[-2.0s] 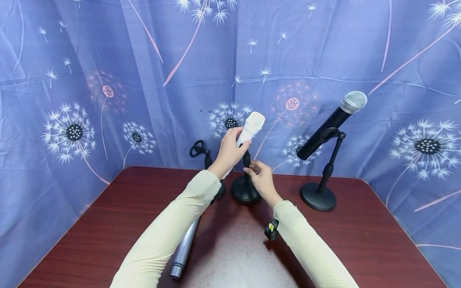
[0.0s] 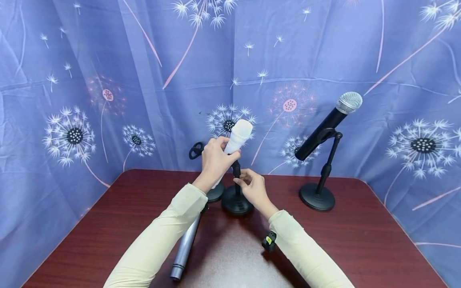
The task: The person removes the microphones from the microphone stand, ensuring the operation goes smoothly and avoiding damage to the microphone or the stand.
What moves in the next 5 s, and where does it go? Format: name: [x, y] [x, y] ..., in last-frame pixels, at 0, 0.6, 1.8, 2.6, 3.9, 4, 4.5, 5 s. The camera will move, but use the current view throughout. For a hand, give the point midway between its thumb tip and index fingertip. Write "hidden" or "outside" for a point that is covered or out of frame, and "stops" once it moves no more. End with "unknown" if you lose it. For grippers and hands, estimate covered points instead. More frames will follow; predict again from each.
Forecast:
white microphone: [230, 151] [228, 152] [226, 159] [222, 179] [211, 217] [211, 220] [208, 230] [207, 236]
short black microphone stand: [238, 181] [237, 181] [240, 179] [245, 176] [243, 172] stops
left hand: [237, 146] [236, 146] [237, 150] [228, 163] [218, 199] [218, 201] [216, 211] [215, 219]
right hand: [237, 176] [236, 176] [242, 177] [247, 171] [244, 168] stops

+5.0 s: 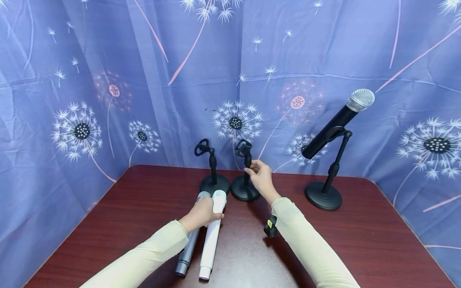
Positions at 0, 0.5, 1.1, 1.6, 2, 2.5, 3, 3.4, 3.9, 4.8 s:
left hand: [220, 217] [221, 217] [221, 216] [220, 215] [218, 216] [218, 212] [222, 206] [223, 204] stops
right hand: [248, 166] [248, 166] [248, 165] [248, 166] [252, 167] [267, 168] [289, 167] [312, 164] [335, 161] [337, 167]

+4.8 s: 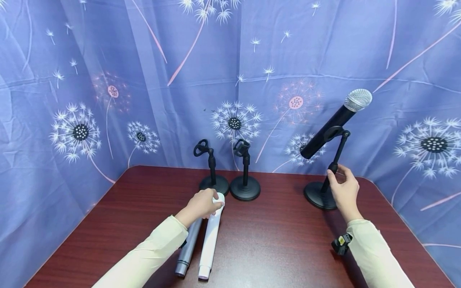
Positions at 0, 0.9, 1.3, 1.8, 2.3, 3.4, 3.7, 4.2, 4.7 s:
black microphone with silver mesh head: [336, 124] [332, 122] [320, 119] [299, 118] [283, 120] [255, 126] [250, 127] stops
black telescoping microphone stand: [332, 170] [328, 168] [316, 166] [298, 166] [284, 167] [262, 173] [258, 174] stops
left hand: [222, 202] [221, 201] [223, 200] [222, 194] [226, 184] [240, 133] [248, 121] [255, 119] [257, 121]
right hand: [336, 167] [330, 166] [318, 164] [299, 164] [285, 166] [262, 172] [258, 173] stops

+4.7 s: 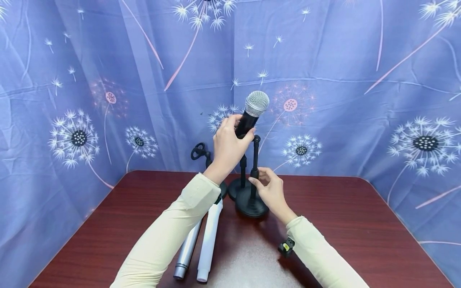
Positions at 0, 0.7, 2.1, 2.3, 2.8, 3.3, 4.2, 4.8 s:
black microphone with silver mesh head: [243, 131] [243, 133] [239, 158] [240, 166] [237, 188] [234, 206] [231, 220] [230, 225]
black telescoping microphone stand: [254, 176] [259, 174] [272, 168] [273, 168] [276, 166] stops
left hand: [252, 123] [252, 122] [242, 145] [243, 153] [240, 173] [238, 188] [237, 200] [236, 209]
right hand: [254, 174] [259, 173] [272, 167] [273, 166] [276, 165] stops

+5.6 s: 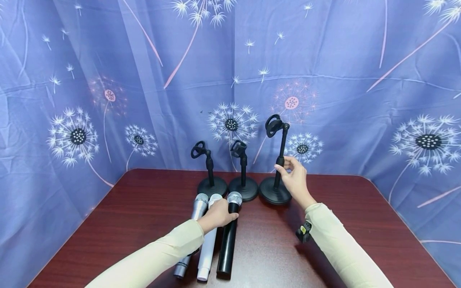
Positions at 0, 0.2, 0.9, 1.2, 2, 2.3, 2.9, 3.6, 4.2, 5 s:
left hand: [236, 216] [235, 217] [234, 217] [234, 217] [230, 212] [229, 209] [235, 185] [257, 143] [276, 122] [283, 125]

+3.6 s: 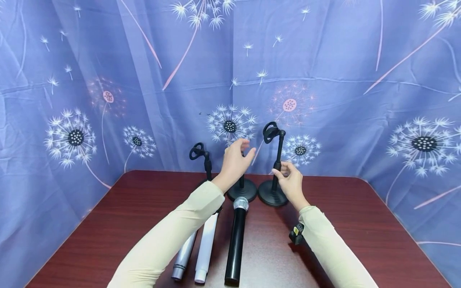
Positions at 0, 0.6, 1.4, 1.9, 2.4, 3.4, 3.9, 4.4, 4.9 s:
left hand: [255, 145] [274, 124] [281, 127] [281, 130] unknown

